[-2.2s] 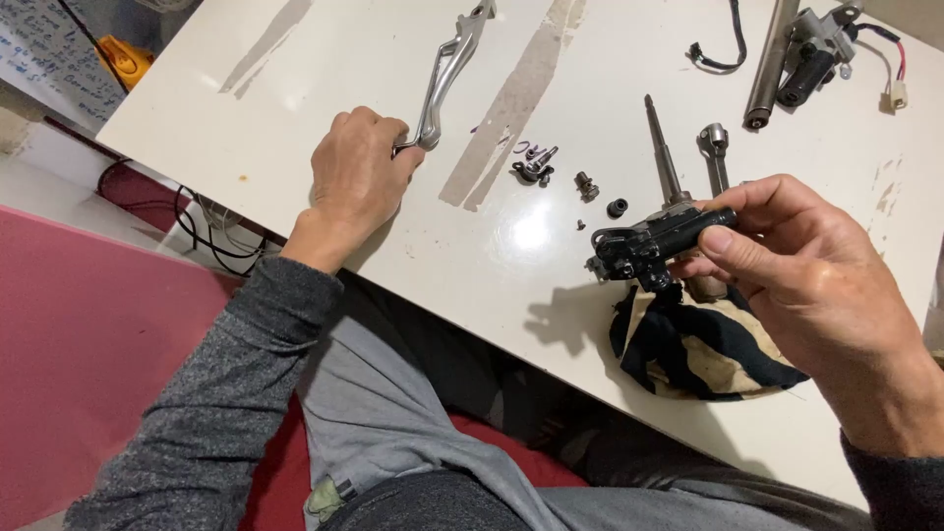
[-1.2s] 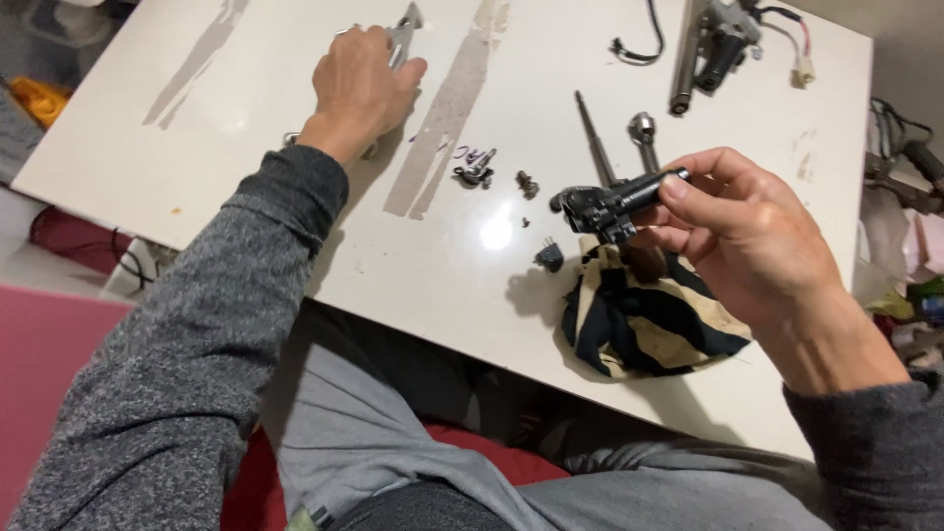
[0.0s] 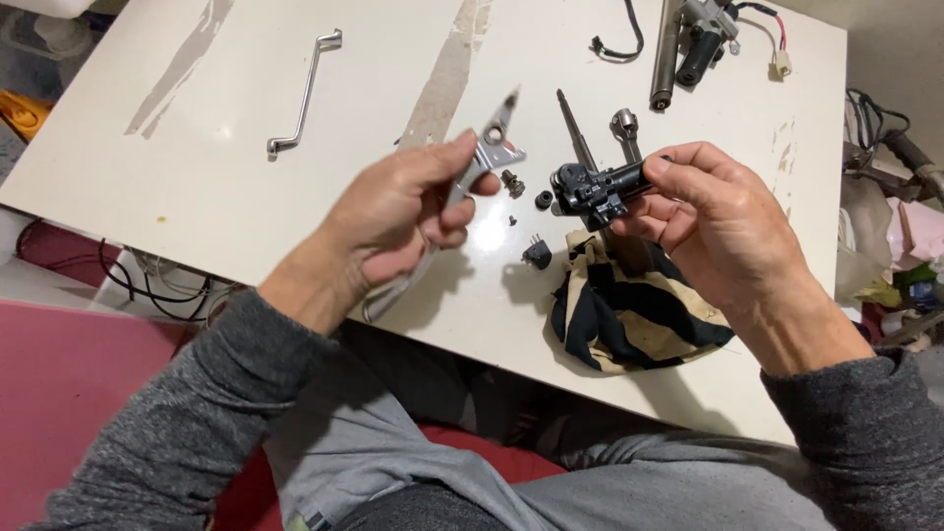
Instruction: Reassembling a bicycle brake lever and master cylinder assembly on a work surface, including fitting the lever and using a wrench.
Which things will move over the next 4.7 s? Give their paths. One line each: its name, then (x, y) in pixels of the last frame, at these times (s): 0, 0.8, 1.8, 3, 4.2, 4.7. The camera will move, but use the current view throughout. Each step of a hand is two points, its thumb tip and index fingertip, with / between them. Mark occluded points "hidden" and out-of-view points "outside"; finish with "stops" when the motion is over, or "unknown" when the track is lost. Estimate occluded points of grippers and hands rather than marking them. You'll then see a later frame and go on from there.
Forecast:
silver brake lever: (451, 204) (470, 248) (471, 265) (475, 279) (381, 165) (381, 173)
black brake master cylinder: (597, 189) (583, 193) (584, 199) (566, 212) (608, 171) (608, 172)
left hand: (463, 137)/(489, 165) (480, 199)/(511, 179) (481, 206)/(518, 200) (503, 216)/(532, 196) (384, 108)/(388, 126) (390, 117)/(388, 127)
right hand: (660, 165)/(652, 159) (642, 169)/(637, 162) (640, 176)/(636, 161) (618, 189)/(610, 176) (672, 146)/(666, 144) (670, 147)/(667, 146)

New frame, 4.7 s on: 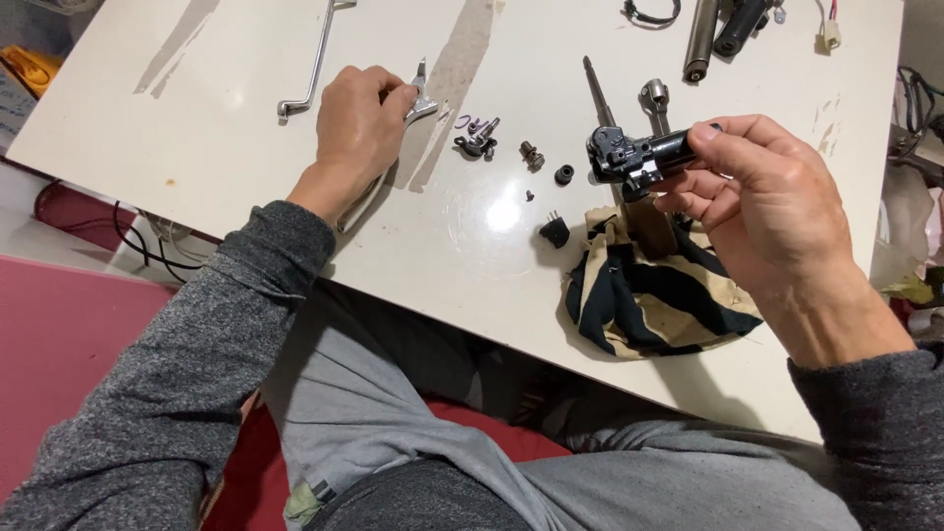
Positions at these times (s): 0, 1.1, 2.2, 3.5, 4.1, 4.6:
black brake master cylinder: (637, 156) (660, 143) (616, 168) (613, 174) (605, 179) (602, 181)
small black rubber boot: (563, 174) (555, 164) (580, 183) (582, 191) stops
left hand: (407, 88)/(404, 99) (559, 176)/(567, 160) (564, 195)/(581, 167) (572, 217)/(578, 170) (565, 214)/(552, 209) (566, 209)/(569, 183)
right hand: (708, 132)/(704, 130) (730, 120)/(716, 126) (668, 145)/(655, 157) (666, 148)/(657, 161) (660, 151)/(660, 166) (653, 155)/(652, 167)

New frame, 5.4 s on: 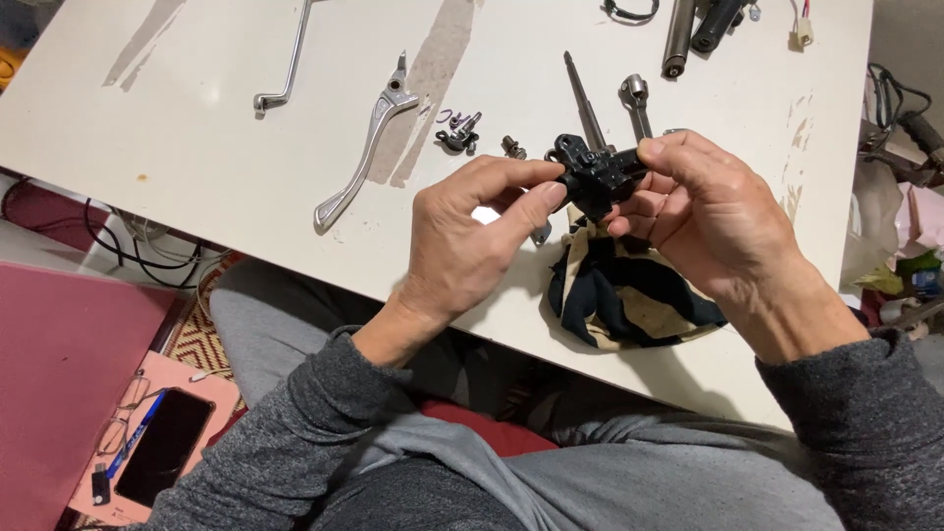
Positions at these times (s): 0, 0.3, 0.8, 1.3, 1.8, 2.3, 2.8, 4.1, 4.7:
silver brake lever: (370, 143) (370, 143) (370, 143) (370, 143) (370, 143) (370, 143) (370, 143) (366, 131) (444, 182)
black brake master cylinder: (596, 174) (592, 176) (588, 183) (585, 185) (586, 191) (585, 195) (590, 192) (603, 173) (606, 180)
left hand: (555, 200)/(558, 177) (550, 200)/(523, 141) (552, 208)/(559, 166) (550, 208)/(563, 163) (545, 212)/(567, 171) (548, 216)/(565, 173) (562, 222)/(568, 172) (386, 86)/(380, 71) (428, 149)/(464, 138)
right hand: (650, 148)/(646, 155) (648, 149)/(643, 157) (642, 153)/(641, 163) (639, 156)/(631, 162) (638, 156)/(630, 163) (637, 161)/(624, 165) (639, 161)/(625, 160) (664, 141)/(652, 137) (660, 150)/(649, 151)

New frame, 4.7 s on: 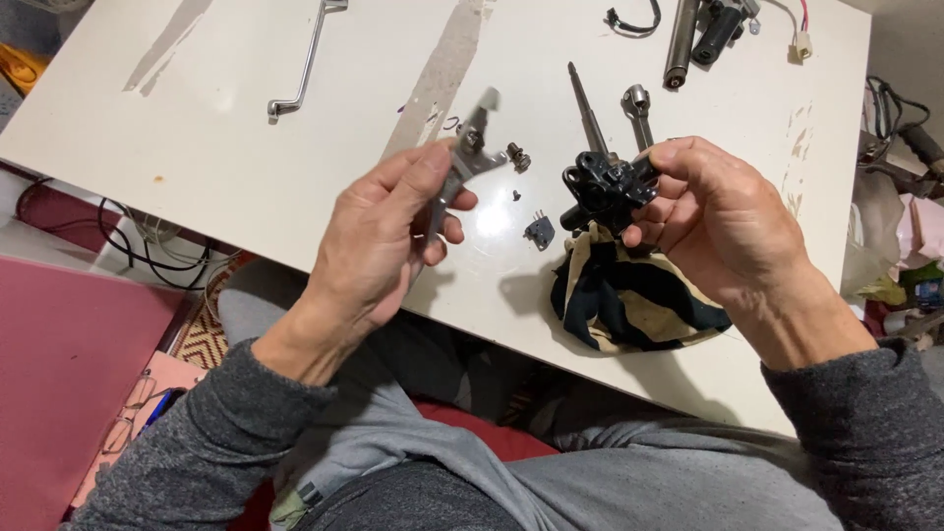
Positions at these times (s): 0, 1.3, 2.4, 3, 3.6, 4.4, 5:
silver brake lever: (447, 189) (496, 244) (497, 218) (474, 265) (475, 274) (481, 292) (482, 293)
black brake master cylinder: (609, 187) (595, 214) (589, 208) (579, 217) (573, 229) (564, 241) (565, 241)
left hand: (433, 157)/(469, 146) (518, 263)/(539, 217) (477, 232)/(505, 200) (485, 219)/(518, 207) (492, 229)/(523, 223) (509, 239)/(539, 248) (510, 236)/(538, 251)
right hand: (662, 158)/(652, 158) (641, 175)/(630, 167) (640, 165)/(633, 165) (627, 180)/(619, 168) (617, 189)/(609, 177) (602, 204)/(589, 191) (601, 204)/(586, 186)

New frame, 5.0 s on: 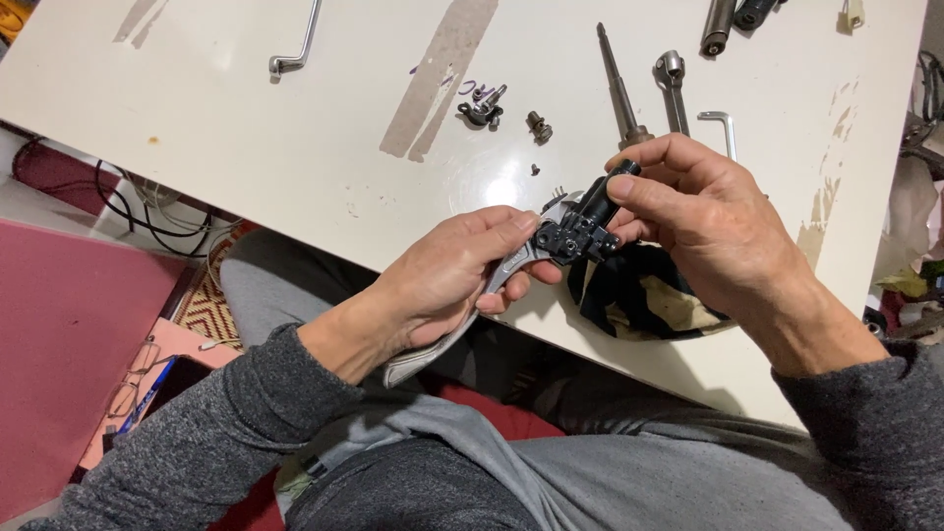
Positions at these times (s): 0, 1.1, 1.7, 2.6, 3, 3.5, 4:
silver brake lever: (496, 279) (548, 249) (504, 295) (513, 285) (509, 295) (504, 298) (500, 291)
black brake master cylinder: (584, 226) (569, 192) (562, 201) (562, 175) (554, 174) (523, 179) (514, 169)
left hand: (527, 219)/(555, 235) (530, 256)/(519, 225) (526, 255)/(551, 228) (535, 239)/(536, 184) (534, 240)/(529, 173) (527, 244)/(534, 199) (519, 235)/(521, 181)
right hand: (626, 187)/(611, 167) (624, 189)/(623, 162) (618, 198)/(613, 173) (573, 223)/(567, 207) (570, 220)/(570, 209) (555, 231)/(540, 217) (552, 235)/(532, 190)

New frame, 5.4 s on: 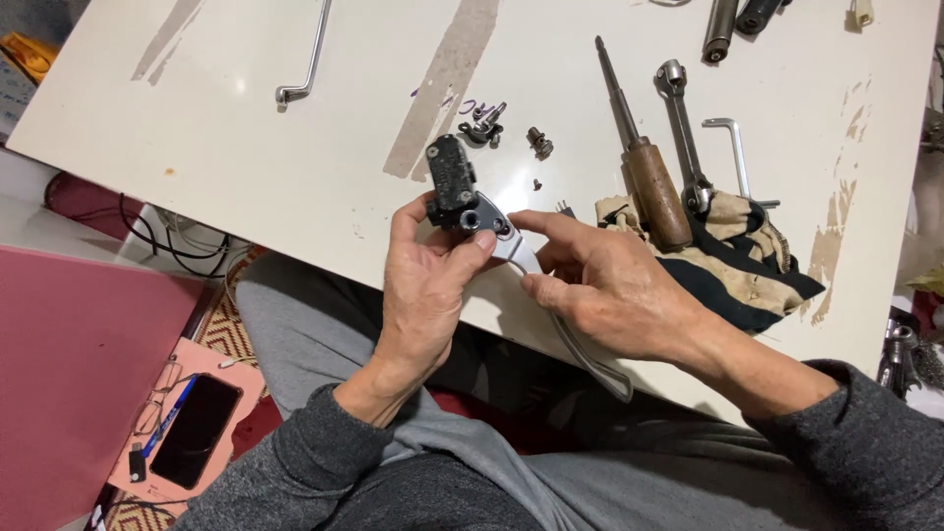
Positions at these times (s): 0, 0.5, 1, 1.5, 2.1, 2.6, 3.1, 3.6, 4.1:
silver brake lever: (541, 288) (538, 292) (537, 290) (537, 284) (543, 275) (548, 274) (537, 286) (512, 284) (478, 255)
black brake master cylinder: (457, 186) (463, 190) (465, 188) (470, 187) (465, 177) (474, 173) (475, 176) (455, 183) (416, 151)
left hand: (482, 245)/(452, 193) (486, 252)/(459, 197) (487, 252)/(462, 191) (490, 253)/(468, 192) (489, 247)/(462, 182) (491, 244)/(469, 182) (495, 247)/(471, 188) (482, 241)/(460, 189) (444, 200)/(420, 156)
right hand: (533, 285)/(509, 219) (529, 287)/(508, 222) (528, 286)/(509, 220) (530, 283)/(512, 214) (534, 272)/(515, 207) (540, 270)/(522, 210) (531, 284)/(516, 216) (516, 303)/(497, 224) (569, 176)/(556, 157)

